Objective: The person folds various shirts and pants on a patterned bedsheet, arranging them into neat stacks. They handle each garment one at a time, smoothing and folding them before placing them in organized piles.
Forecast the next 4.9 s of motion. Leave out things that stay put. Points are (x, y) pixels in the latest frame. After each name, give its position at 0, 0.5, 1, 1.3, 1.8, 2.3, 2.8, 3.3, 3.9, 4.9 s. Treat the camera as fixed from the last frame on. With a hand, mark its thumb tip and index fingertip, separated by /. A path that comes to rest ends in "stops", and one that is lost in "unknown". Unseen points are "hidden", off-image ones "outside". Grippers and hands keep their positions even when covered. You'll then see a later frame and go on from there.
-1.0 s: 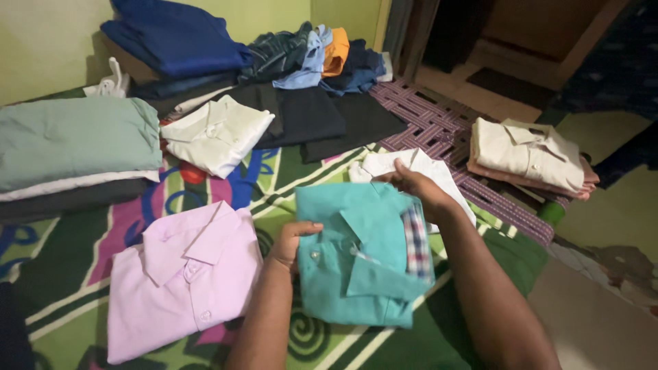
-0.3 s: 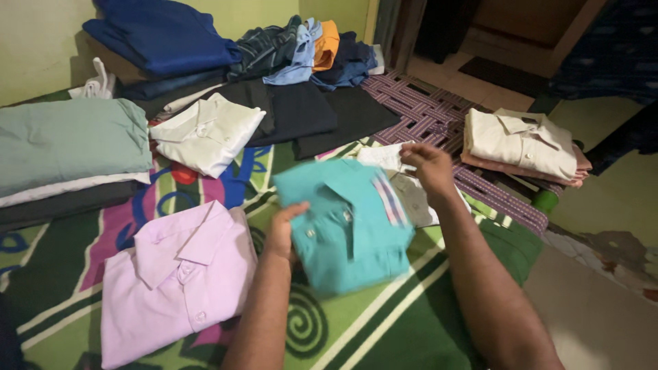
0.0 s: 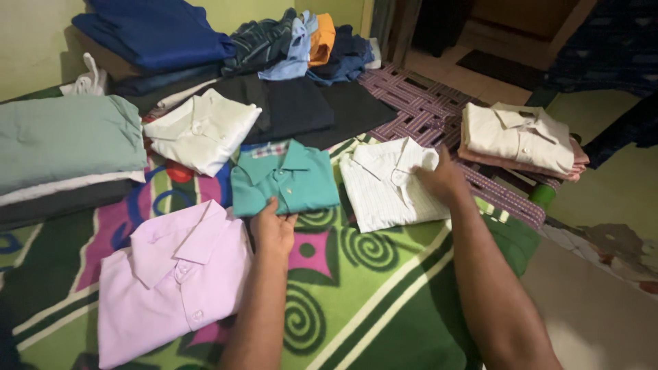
white checked folded shirt: (395, 185) (379, 193) (367, 194) (357, 187) (276, 189) (291, 198) (303, 251) (240, 242) outside (104, 316)
left hand: (274, 198)/(268, 188) (277, 200)/(261, 196) (280, 194)/(223, 199) (368, 211)/(382, 221) (341, 196)/(342, 183) (284, 184)/(297, 163) (274, 204)/(286, 194) (232, 166)/(271, 159) (68, 240)/(68, 216) (108, 274)/(111, 269)
right hand: (414, 165)/(443, 142) (416, 175)/(424, 176) (414, 165)/(426, 159) (414, 151)/(425, 140) (398, 145)/(401, 121) (367, 194)/(335, 197) (403, 171)/(344, 180) (374, 167)/(358, 158) (214, 226)/(189, 214) (232, 264)/(224, 253)

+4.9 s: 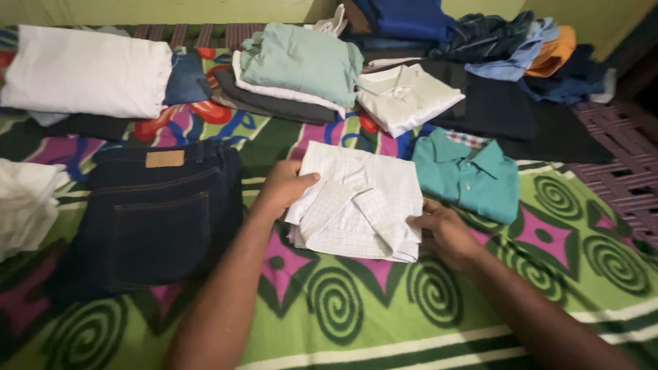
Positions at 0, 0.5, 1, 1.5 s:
left hand: (319, 178)/(319, 176) (309, 191)/(303, 149) (311, 204)/(309, 171) (322, 184)/(300, 165)
right hand: (409, 219)/(401, 207) (422, 214)/(428, 191) (417, 228)/(419, 227) (411, 229)/(412, 202)

